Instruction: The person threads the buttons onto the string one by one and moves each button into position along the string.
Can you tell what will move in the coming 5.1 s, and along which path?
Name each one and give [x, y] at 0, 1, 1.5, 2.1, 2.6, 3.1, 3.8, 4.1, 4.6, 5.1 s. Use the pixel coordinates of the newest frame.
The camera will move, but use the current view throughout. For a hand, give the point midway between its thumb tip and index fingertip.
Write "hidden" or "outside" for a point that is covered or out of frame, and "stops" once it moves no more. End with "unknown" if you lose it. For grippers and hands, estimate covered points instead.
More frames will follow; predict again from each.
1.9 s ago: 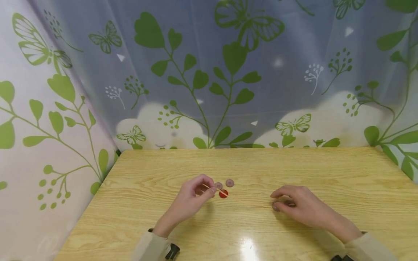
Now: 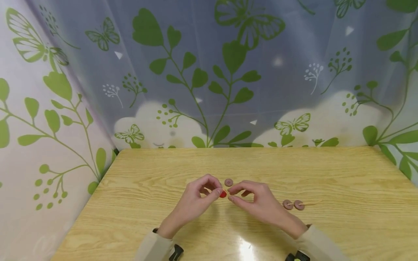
thin yellow string: [227, 194] [245, 191] [248, 191] [244, 192] [247, 192] [249, 193] [251, 192] stops
right hand: [229, 192] [231, 187] [230, 188] [231, 189] [233, 188] [237, 189] [239, 188] [241, 187] stops

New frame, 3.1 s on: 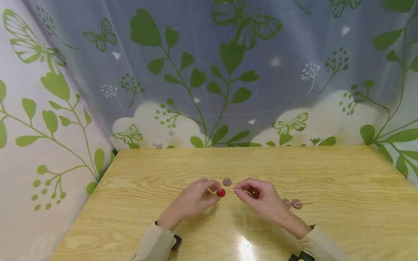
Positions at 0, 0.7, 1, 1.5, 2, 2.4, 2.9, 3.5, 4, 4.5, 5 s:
red button: [221, 193] [221, 193] [221, 192] [220, 194] [220, 194] [219, 194] [220, 188] [225, 186] [229, 187] [232, 189] [234, 189]
left hand: [220, 192] [221, 188] [221, 191] [220, 192] [221, 194] [219, 193] [220, 187] [226, 184] [228, 185] [231, 187] [233, 187]

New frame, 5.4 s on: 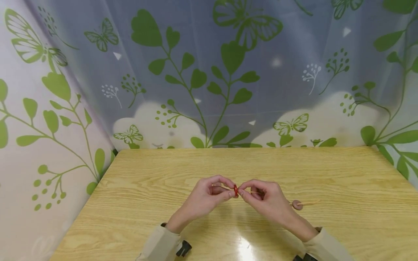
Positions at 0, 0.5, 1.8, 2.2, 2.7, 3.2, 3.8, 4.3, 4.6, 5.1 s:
red button: [236, 191] [236, 191] [239, 193] [240, 192] [241, 193] [244, 193] [247, 194] [250, 196] [252, 197] [254, 200]
thin yellow string: [251, 192] [250, 192] [252, 196] [251, 196] [247, 196] [249, 195] [241, 192] [242, 192] [244, 194] [245, 195]
left hand: [233, 188] [233, 189] [232, 189] [229, 190] [226, 189] [225, 186] [220, 185] [219, 184] [218, 184] [216, 184]
right hand: [238, 189] [239, 189] [238, 191] [238, 189] [238, 190] [241, 191] [244, 192] [247, 193] [249, 196] [251, 198]

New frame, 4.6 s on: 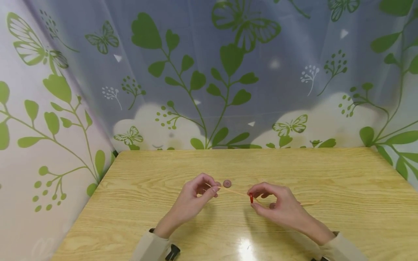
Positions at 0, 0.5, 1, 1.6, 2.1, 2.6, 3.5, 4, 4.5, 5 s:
red button: [251, 198] [254, 201] [257, 202] [257, 204] [259, 205] [260, 206] [263, 208] [264, 210] stops
thin yellow string: [243, 194] [245, 196] [246, 197] [246, 198] [247, 198] [247, 199] [247, 203] [248, 208] stops
left hand: [217, 185] [215, 184] [214, 184] [213, 184] [213, 184] [211, 184] [208, 184] [208, 184] [211, 187] [216, 190]
right hand: [248, 196] [250, 198] [254, 200] [254, 201] [256, 203] [258, 204] [261, 206] [260, 208] [258, 207] [256, 202]

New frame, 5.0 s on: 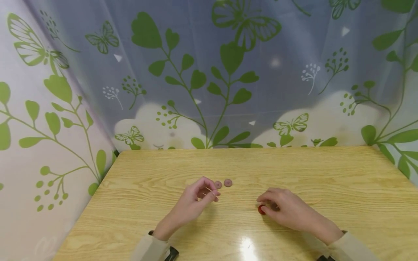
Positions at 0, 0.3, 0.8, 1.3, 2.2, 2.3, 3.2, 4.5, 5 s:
thin yellow string: [248, 207] [247, 207] [235, 203] [226, 198] [226, 196] [226, 196] [230, 198] [247, 194] [249, 193]
left hand: [216, 189] [218, 190] [219, 191] [221, 192] [221, 192] [221, 192] [226, 194] [226, 191] [215, 183]
right hand: [257, 201] [252, 199] [239, 197] [230, 195] [228, 195] [228, 194] [232, 195] [234, 195] [236, 192]

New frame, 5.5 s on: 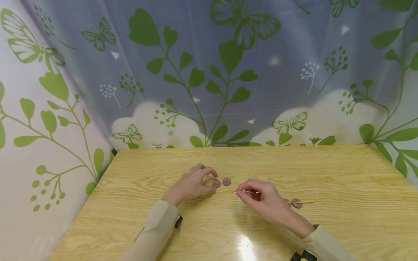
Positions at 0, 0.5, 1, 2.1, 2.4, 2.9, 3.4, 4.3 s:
mauve button: [216, 183] [216, 184] [216, 183] [216, 174] [218, 174] [222, 177] [227, 183] [235, 188]
left hand: [216, 180] [218, 182] [217, 181] [217, 173] [218, 173] [224, 177] [228, 181] [234, 186]

